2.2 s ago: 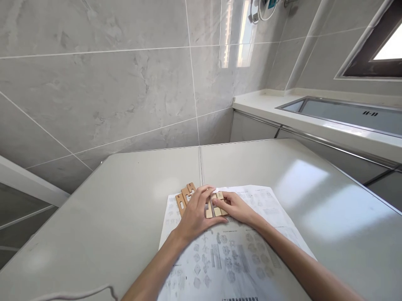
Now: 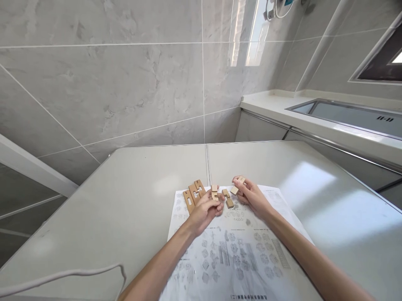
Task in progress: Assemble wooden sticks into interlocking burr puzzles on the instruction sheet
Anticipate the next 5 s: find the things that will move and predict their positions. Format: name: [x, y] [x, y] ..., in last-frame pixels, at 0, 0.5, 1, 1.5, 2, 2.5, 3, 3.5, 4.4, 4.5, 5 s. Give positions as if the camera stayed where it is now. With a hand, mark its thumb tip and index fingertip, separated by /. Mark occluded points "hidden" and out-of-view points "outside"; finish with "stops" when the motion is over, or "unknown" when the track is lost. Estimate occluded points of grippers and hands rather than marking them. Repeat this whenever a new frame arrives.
light notched wooden stick: [237, 186] [229, 180] [225, 191] [223, 194] [222, 195] [218, 192] [212, 189] stops
light notched wooden stick: [228, 199] [228, 199] [228, 199] [228, 199] [228, 199] [228, 199] [224, 194] [226, 186] [234, 178] [233, 179] [230, 188]
left hand: [222, 202]/[221, 191] [224, 196]/[219, 184] [228, 198]/[219, 187] [235, 207]/[222, 189] [221, 193]/[223, 191] [231, 202]/[219, 187] [225, 198]/[211, 184] stops
right hand: [235, 180]/[233, 185] [237, 182]/[228, 182] [231, 189]/[228, 190] [228, 193]/[227, 190] [229, 193]/[227, 191] [233, 183]/[229, 186] [225, 197]/[227, 192] [226, 188]/[232, 196] [236, 179]/[229, 181] [235, 180]/[230, 183] [228, 187]/[230, 189]

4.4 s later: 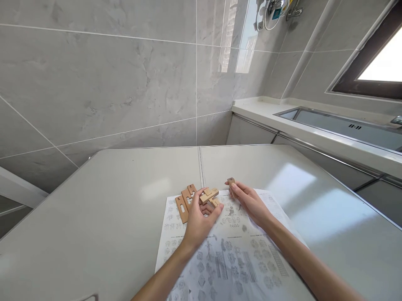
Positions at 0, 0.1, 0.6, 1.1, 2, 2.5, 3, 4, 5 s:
light notched wooden stick: [210, 197] [211, 197] [211, 197] [211, 197] [216, 199] [217, 200] [217, 201] [238, 176] [253, 179]
light notched wooden stick: [209, 196] [209, 196] [209, 195] [208, 195] [214, 201] [214, 203] [214, 203] [240, 176] [256, 180]
light notched wooden stick: [231, 183] [231, 184] [228, 194] [222, 195] [221, 207] [222, 208] [222, 206] [240, 180] [252, 181]
left hand: [223, 203]/[209, 190] [223, 204]/[210, 190] [222, 202]/[207, 189] [222, 203]/[206, 188] [230, 212]/[218, 191] [233, 214]/[219, 193] [230, 212]/[220, 192] [221, 201]/[223, 203] [228, 209]/[229, 214]
right hand: [233, 184]/[225, 187] [232, 185]/[226, 188] [225, 193]/[227, 195] [226, 191]/[224, 197] [224, 202]/[223, 201] [227, 198]/[222, 199] [225, 198]/[228, 210] [243, 179]/[241, 187] [252, 182]/[255, 180]

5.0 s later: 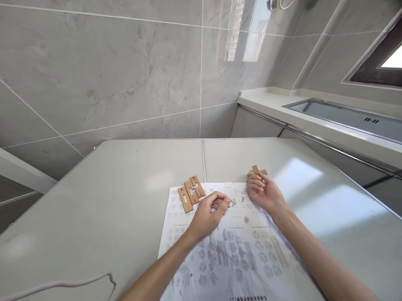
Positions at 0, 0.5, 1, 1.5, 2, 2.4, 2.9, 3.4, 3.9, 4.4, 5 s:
brown wooden slat with closed slot: [185, 199] [185, 199] [188, 199] [190, 198] [192, 197] [204, 206] [195, 202] [199, 189] [201, 188] [203, 195] [209, 196]
brown notched wooden slat: [192, 192] [192, 192] [195, 195] [193, 194] [195, 194] [208, 203] [208, 210] stops
brown notched wooden slat: [198, 186] [198, 186] [199, 189] [198, 189] [200, 192] [214, 202] [213, 201] [217, 200] [215, 207] [219, 212] [212, 223]
left hand: [230, 199]/[231, 205] [230, 201]/[232, 208] [210, 198]/[202, 179] [204, 204]/[198, 179] [205, 201]/[200, 181] [220, 218]/[217, 191] [203, 222]/[200, 191] [207, 196]/[200, 178] [195, 181]/[212, 187] [201, 185]/[218, 193] [206, 188]/[216, 192]
right hand: [255, 174]/[258, 172] [249, 172]/[251, 173] [230, 182]/[234, 190] [226, 186]/[229, 193] [225, 187]/[228, 194] [223, 190]/[226, 197] [215, 214]/[213, 201] [217, 210]/[215, 202] [223, 217]/[217, 206] [226, 222]/[218, 208] [220, 215]/[215, 204]

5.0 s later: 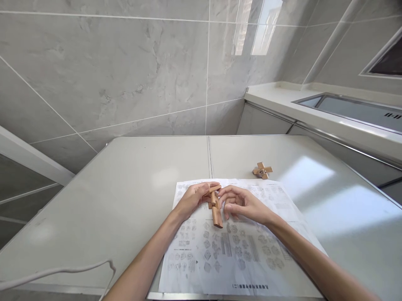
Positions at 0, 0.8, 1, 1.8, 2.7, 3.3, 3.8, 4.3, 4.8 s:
brown wooden slat with closed slot: [214, 189] [214, 187] [216, 187] [212, 184] [220, 194] [223, 196] [223, 200] [228, 185] [230, 181]
brown notched wooden slat: [216, 210] [224, 204] [225, 205] [222, 197] [219, 196] [218, 195] [218, 194] [227, 179] [230, 176]
left hand: [210, 182]/[221, 186] [210, 182]/[222, 184] [212, 185]/[223, 184] [212, 186]/[216, 176] [223, 206]/[226, 183] [228, 214]/[224, 201] [228, 219]/[230, 193] [214, 184]/[215, 183] [224, 205]/[223, 190]
right hand: [224, 207]/[219, 198] [225, 202]/[222, 197] [225, 202]/[224, 198] [225, 197]/[220, 200] [224, 201]/[225, 211] [225, 203]/[220, 208] [225, 206]/[221, 214] [230, 189]/[226, 193] [231, 186]/[229, 192]

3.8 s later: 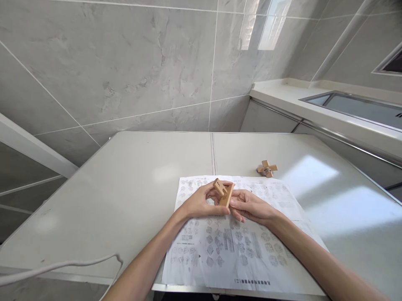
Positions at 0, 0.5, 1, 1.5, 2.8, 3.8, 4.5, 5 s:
brown wooden slat with closed slot: [227, 196] [232, 181] [234, 177] [235, 178] [238, 175] [236, 180] [230, 192] [230, 192]
brown notched wooden slat: [217, 199] [220, 196] [221, 197] [219, 200] [228, 182] [230, 187] [231, 190] [233, 191]
brown notched wooden slat: [222, 190] [231, 175] [234, 172] [235, 172] [232, 172] [230, 178] [230, 182] [230, 186]
left hand: [232, 215]/[233, 190] [218, 180]/[218, 179] [227, 201]/[226, 186] [229, 207]/[217, 199] [218, 179]/[217, 183] [222, 183]/[219, 185] [221, 187]/[219, 197] [223, 185]/[222, 194]
right hand: [229, 202]/[225, 210] [234, 186]/[230, 189] [235, 182]/[232, 188] [236, 182]/[232, 186] [235, 185]/[231, 189] [231, 191]/[223, 194] [231, 196]/[235, 213] [230, 200]/[230, 213]

